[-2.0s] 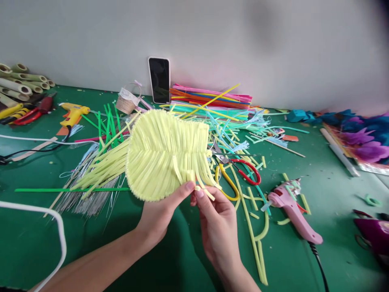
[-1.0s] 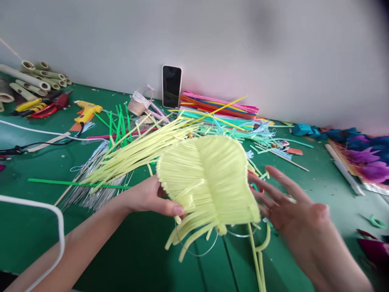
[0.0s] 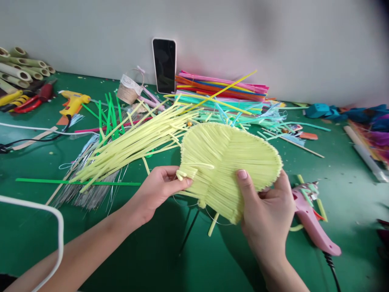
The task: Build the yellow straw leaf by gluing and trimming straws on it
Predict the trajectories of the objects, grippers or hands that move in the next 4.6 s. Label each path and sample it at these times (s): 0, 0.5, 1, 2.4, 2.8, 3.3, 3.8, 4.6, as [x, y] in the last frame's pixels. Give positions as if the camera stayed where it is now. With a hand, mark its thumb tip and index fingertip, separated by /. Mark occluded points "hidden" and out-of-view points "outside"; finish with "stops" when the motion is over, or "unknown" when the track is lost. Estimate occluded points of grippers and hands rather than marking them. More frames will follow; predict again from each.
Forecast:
yellow straw leaf: [225, 169] [212, 172] [207, 230] [193, 200] [195, 199] [193, 200] stops
left hand: [195, 180]/[198, 178] [189, 182]/[187, 182] [187, 207]/[184, 209] [190, 182]/[197, 166] [189, 181]/[197, 164] [190, 182]/[197, 165] [191, 180]/[197, 167] [190, 180]/[195, 168]
right hand: [242, 166]/[255, 159] [257, 163]/[274, 138] [193, 185]/[192, 194] [221, 176]/[218, 178] [223, 176]/[223, 178] [229, 173]/[225, 173] [223, 172]/[220, 172] [223, 173]/[222, 178]

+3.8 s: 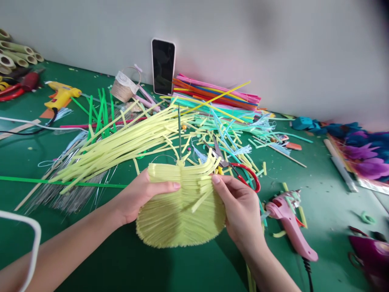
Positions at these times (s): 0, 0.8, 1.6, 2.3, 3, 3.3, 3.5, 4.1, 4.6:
yellow straw leaf: [181, 206] [182, 208] [182, 207] [181, 207] [181, 204] [181, 204] [181, 203] [184, 216] [185, 216]
left hand: [182, 185]/[189, 172] [181, 185]/[187, 172] [181, 184]/[188, 170] [182, 185]/[189, 171] [180, 184]/[185, 169] [180, 183]/[185, 171] [180, 182]/[185, 171] [181, 180]/[187, 178] [185, 181]/[186, 182]
right hand: [214, 177]/[211, 178] [214, 178]/[213, 183] [212, 179]/[209, 181] [211, 183]/[210, 182] [222, 178]/[221, 183] [226, 176]/[221, 181] [233, 170]/[219, 184] [205, 186]/[194, 184] [211, 179]/[208, 174]

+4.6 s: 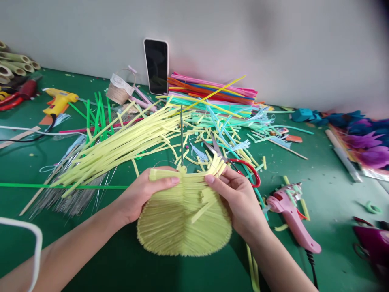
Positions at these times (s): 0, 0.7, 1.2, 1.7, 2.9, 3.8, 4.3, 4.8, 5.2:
yellow straw leaf: [184, 213] [184, 215] [181, 216] [180, 218] [179, 210] [172, 210] [169, 199] stops
pink hot glue gun: [291, 214] [291, 214] [291, 214] [291, 214] hidden hidden [253, 181] [249, 183] [249, 183]
left hand: [182, 179]/[183, 180] [183, 180]/[184, 181] [180, 177]/[178, 177] [179, 180]/[181, 178] [175, 173]/[174, 171] [170, 172]/[172, 167] [164, 163]/[166, 161] stops
right hand: [207, 175]/[205, 171] [206, 173]/[203, 173] [235, 166]/[213, 166] [212, 171]/[211, 176] [247, 185]/[245, 181] unknown

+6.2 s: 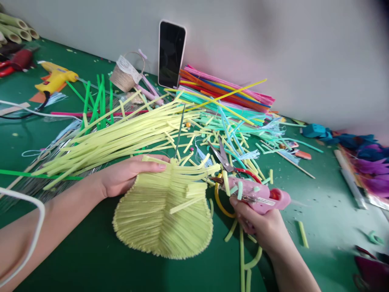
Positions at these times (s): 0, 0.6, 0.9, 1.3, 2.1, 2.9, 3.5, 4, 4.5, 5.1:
yellow straw leaf: [166, 208] [166, 208] [166, 208] [166, 208] [166, 208] [166, 209] [166, 211] [154, 222] [147, 236] [147, 226]
pink hot glue gun: [256, 197] [256, 198] [254, 198] [254, 198] [254, 198] [254, 198] [253, 197] [295, 209] [296, 233] [296, 233]
left hand: [169, 165]/[170, 162] [169, 166]/[170, 162] [168, 166]/[169, 162] [168, 166]/[169, 163] [169, 166]/[169, 163] [169, 168]/[170, 163] [170, 168]/[172, 164] [171, 174]/[175, 166] [174, 185]/[178, 165] [175, 178]/[174, 162]
right hand: [230, 199]/[246, 221] [230, 201]/[245, 220] [228, 202]/[246, 221] [229, 203]/[246, 222] [229, 202]/[246, 223] [229, 199]/[245, 221] [229, 199]/[245, 221] [288, 215]/[303, 210] [210, 212]/[207, 198] [203, 204]/[202, 201]

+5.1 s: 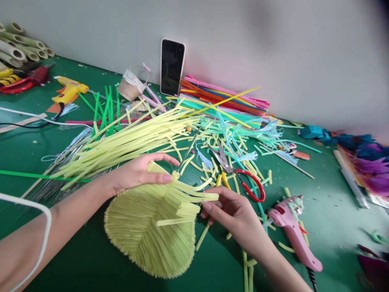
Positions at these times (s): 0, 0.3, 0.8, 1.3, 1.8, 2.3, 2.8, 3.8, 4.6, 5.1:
yellow straw leaf: [154, 222] [154, 222] [158, 220] [178, 232] [178, 230] [185, 227] [185, 230] [185, 229] [185, 228] [182, 231]
left hand: [178, 178]/[177, 165] [175, 179]/[175, 168] [177, 179]/[174, 170] [176, 187]/[177, 181] [178, 188]/[183, 181] [176, 188]/[185, 182] [177, 188]/[185, 184] stops
right hand: [203, 202]/[203, 200] [204, 199]/[204, 207] [203, 204]/[207, 206] [211, 194]/[217, 197] [211, 208]/[209, 189] [219, 195]/[215, 190] [218, 195]/[211, 191] [217, 195]/[222, 192] [218, 195]/[213, 194] [213, 196]/[211, 193]

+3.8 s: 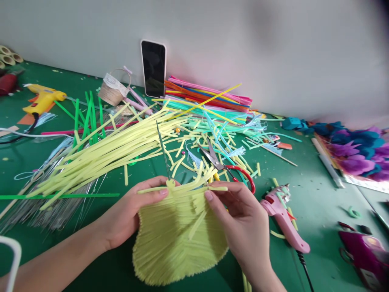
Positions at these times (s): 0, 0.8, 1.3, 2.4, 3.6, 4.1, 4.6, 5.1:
yellow straw leaf: [179, 233] [178, 232] [176, 235] [177, 242] [177, 246] [175, 252] [167, 239] [171, 228]
pink hot glue gun: [283, 217] [283, 217] [283, 217] [283, 217] [283, 217] [281, 213] [281, 210] [263, 196]
left hand: [169, 190]/[175, 185] [168, 190]/[174, 187] [169, 190]/[174, 188] [171, 191]/[172, 188] [174, 195]/[175, 191] [175, 199]/[176, 194] [170, 189]/[166, 173] [175, 210]/[192, 188]
right hand: [208, 194]/[213, 191] [209, 194]/[205, 194] [204, 196]/[203, 193] [216, 185]/[217, 189] [218, 183]/[215, 187] [246, 193]/[244, 186] [280, 220]/[288, 212] unknown

